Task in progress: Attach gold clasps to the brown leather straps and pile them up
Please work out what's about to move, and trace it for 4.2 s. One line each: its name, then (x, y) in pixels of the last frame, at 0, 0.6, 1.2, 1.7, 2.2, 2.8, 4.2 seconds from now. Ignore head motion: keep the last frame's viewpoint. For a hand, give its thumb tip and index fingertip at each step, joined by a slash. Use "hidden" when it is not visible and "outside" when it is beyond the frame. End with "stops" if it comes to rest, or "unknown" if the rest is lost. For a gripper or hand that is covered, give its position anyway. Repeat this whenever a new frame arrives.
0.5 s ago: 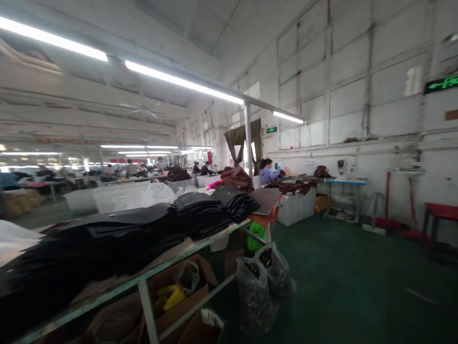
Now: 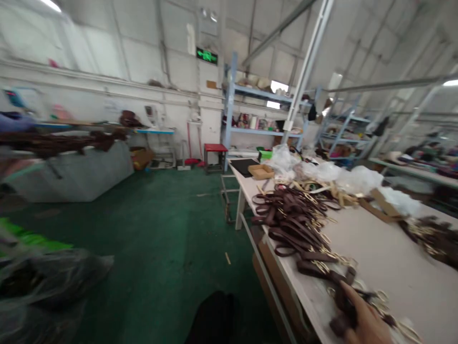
brown leather strap with gold clasp: hidden (365, 277) (370, 302) outside outside outside outside

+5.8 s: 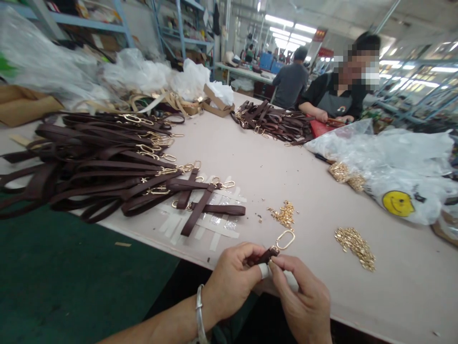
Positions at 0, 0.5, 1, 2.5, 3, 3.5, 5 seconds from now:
brown leather strap with gold clasp: (265, 257) (264, 268) (263, 267) (258, 296) outside hidden hidden
brown leather strap with gold clasp: (198, 209) (198, 209) (198, 209) (198, 209) (198, 209) (197, 215) (250, 242)
small gold rivet: (270, 263) (270, 273) hidden hidden hidden hidden hidden
left hand: (274, 268)/(275, 263) (263, 281)/(276, 278) (270, 279)/(275, 270) (265, 303)/(267, 308) (242, 230)/(247, 213) (209, 194)/(209, 189) (253, 254)/(266, 240)
right hand: (277, 268)/(273, 264) (274, 278)/(274, 278) (274, 278)/(270, 275) unknown

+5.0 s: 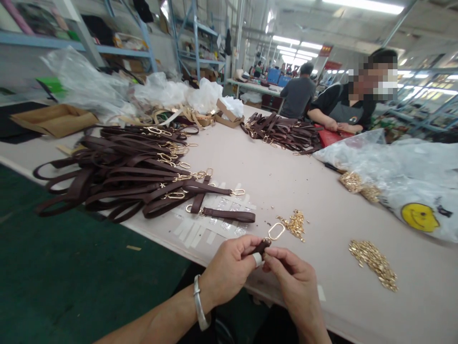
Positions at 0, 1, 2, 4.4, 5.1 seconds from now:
brown leather strap with gold clasp: (260, 248) (258, 250) (269, 261) hidden hidden
brown leather strap with gold clasp: (206, 188) (206, 188) (206, 188) (219, 186) (251, 229)
left hand: (264, 259)/(277, 247) (263, 256)/(262, 240) (276, 274)/(276, 265) (223, 187)/(226, 189) (254, 237)/(261, 226)
right hand: (267, 256)/(264, 255) (358, 263)/(356, 259) (283, 275)/(284, 273) unknown

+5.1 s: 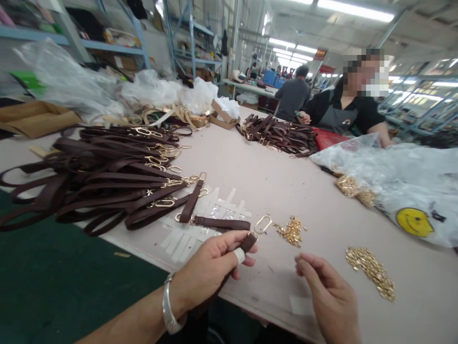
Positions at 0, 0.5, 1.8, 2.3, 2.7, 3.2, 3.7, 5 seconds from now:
brown leather strap with gold clasp: (245, 247) (271, 286) (282, 284) (282, 285) (276, 285) (268, 284) (265, 289) hidden
left hand: (248, 252)/(257, 238) (276, 292)/(289, 285) unknown
right hand: (299, 263)/(298, 259) (279, 294)/(275, 292) (279, 291)/(284, 295) (293, 289)/(296, 289) (363, 269)/(356, 263) (344, 269)/(344, 265) (281, 298)/(281, 295) unknown

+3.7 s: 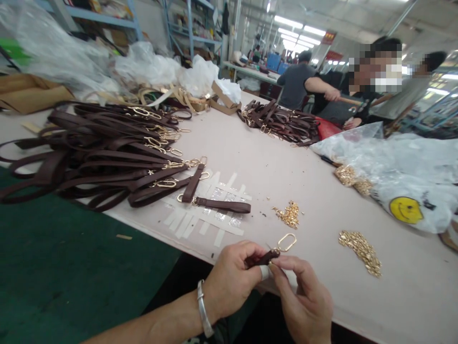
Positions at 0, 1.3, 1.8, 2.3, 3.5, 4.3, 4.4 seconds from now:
brown leather strap with gold clasp: (193, 183) (193, 183) (193, 183) (193, 184) (195, 169) (207, 135) (207, 145)
left hand: (273, 271)/(274, 268) (284, 299)/(285, 288) (241, 207)/(244, 199) (203, 172)/(196, 172) (209, 154)/(206, 150) (199, 105)/(202, 94) (219, 115)/(224, 106)

